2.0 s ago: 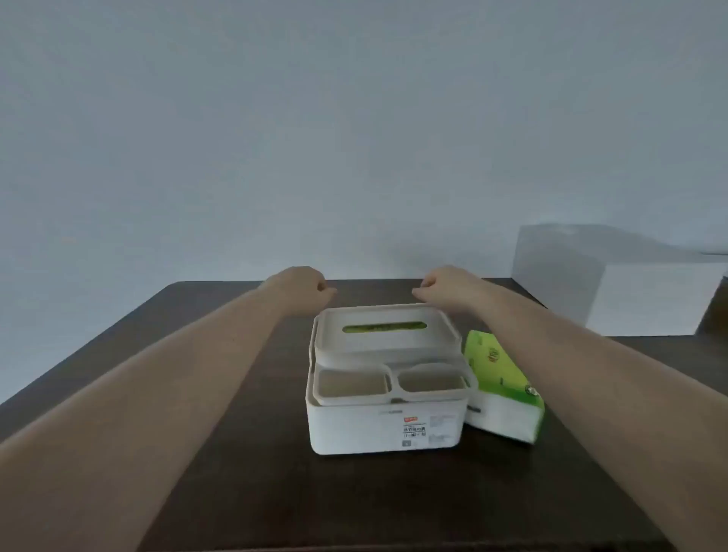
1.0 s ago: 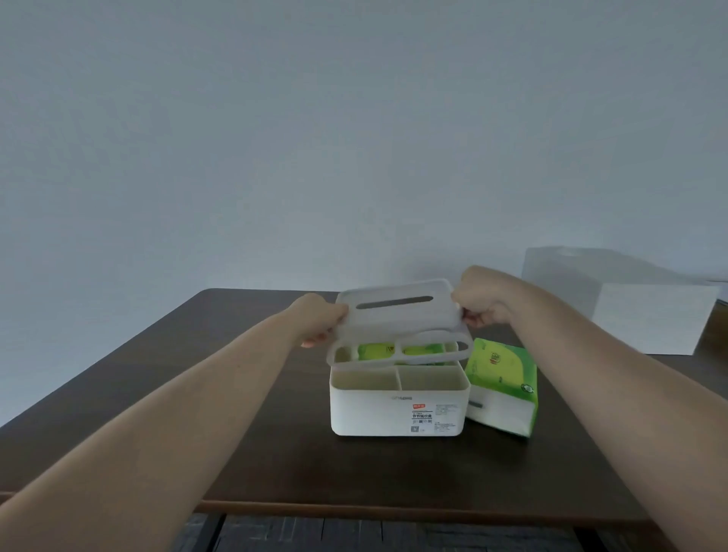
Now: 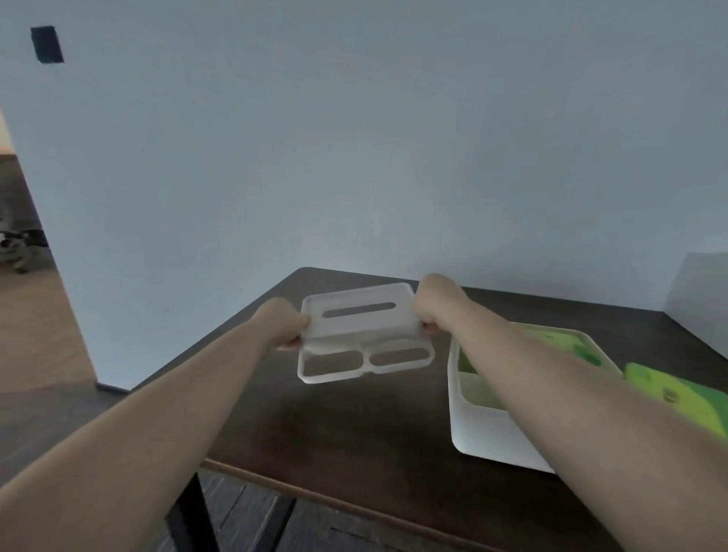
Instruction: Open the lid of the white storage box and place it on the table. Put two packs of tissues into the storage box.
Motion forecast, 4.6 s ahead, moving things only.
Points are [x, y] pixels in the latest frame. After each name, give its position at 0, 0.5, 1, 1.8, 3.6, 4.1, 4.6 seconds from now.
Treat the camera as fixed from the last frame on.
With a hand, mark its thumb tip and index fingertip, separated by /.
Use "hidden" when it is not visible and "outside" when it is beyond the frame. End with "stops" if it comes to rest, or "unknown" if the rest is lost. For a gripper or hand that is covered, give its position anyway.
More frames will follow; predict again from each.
white slotted box lid: [363, 330] [353, 361] [369, 368] stops
green tissue pack: [679, 401] [679, 401] [679, 401] [679, 401] [559, 311] [540, 354] [545, 355]
left hand: [301, 319]/[299, 332] [291, 348]/[290, 354] [299, 337]/[298, 342] [513, 313]/[474, 348] unknown
right hand: [430, 319]/[423, 321] [411, 342]/[417, 356] [416, 327]/[413, 348] [614, 341]/[636, 350] [528, 330]/[494, 264] [527, 378]/[469, 318] [486, 316]/[476, 303]

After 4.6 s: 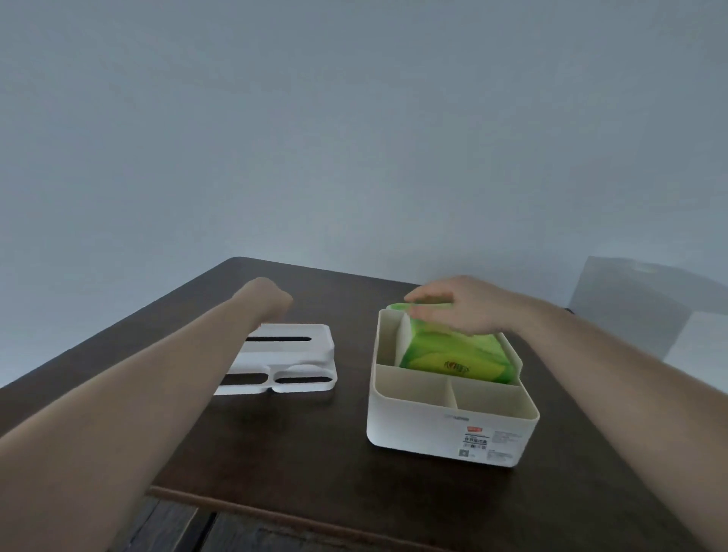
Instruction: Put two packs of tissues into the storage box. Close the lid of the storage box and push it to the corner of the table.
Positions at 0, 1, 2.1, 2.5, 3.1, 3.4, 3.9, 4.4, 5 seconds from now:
white slotted box lid: [279, 356] [281, 358] [431, 321] [447, 346] [443, 352] stops
left hand: [281, 301]/[279, 312] [225, 332]/[212, 348] [369, 291]/[361, 300] [397, 314]/[400, 323] [387, 328]/[391, 331] [382, 323]/[381, 319] [382, 322]/[382, 332] [378, 323]/[377, 342] [404, 323]/[377, 351]
right hand: [405, 310]/[399, 296] [311, 341]/[321, 333] [470, 308]/[484, 319] [502, 342]/[516, 349] [496, 344]/[510, 359] [513, 346]/[510, 362] [513, 343]/[500, 360] [508, 339]/[509, 355] [508, 341]/[514, 361]

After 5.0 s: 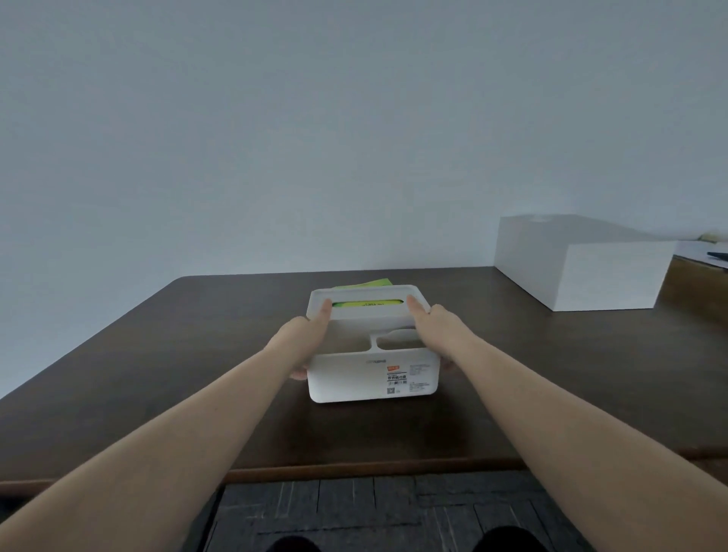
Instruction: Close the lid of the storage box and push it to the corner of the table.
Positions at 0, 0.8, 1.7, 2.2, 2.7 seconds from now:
white slotted box lid: [370, 316] [410, 303] [482, 252] [481, 246] [481, 246]
white storage box with compartments: [373, 364] [409, 351] [476, 288] [475, 278] [478, 278]
green tissue pack: [367, 304] [412, 290] [486, 238] stops
left hand: [325, 297]/[313, 329] [347, 336]/[351, 358] [439, 269]/[443, 278] [442, 262]/[445, 269] [450, 257]/[453, 267]
right hand: [411, 293]/[427, 312] [485, 333]/[474, 343] unknown

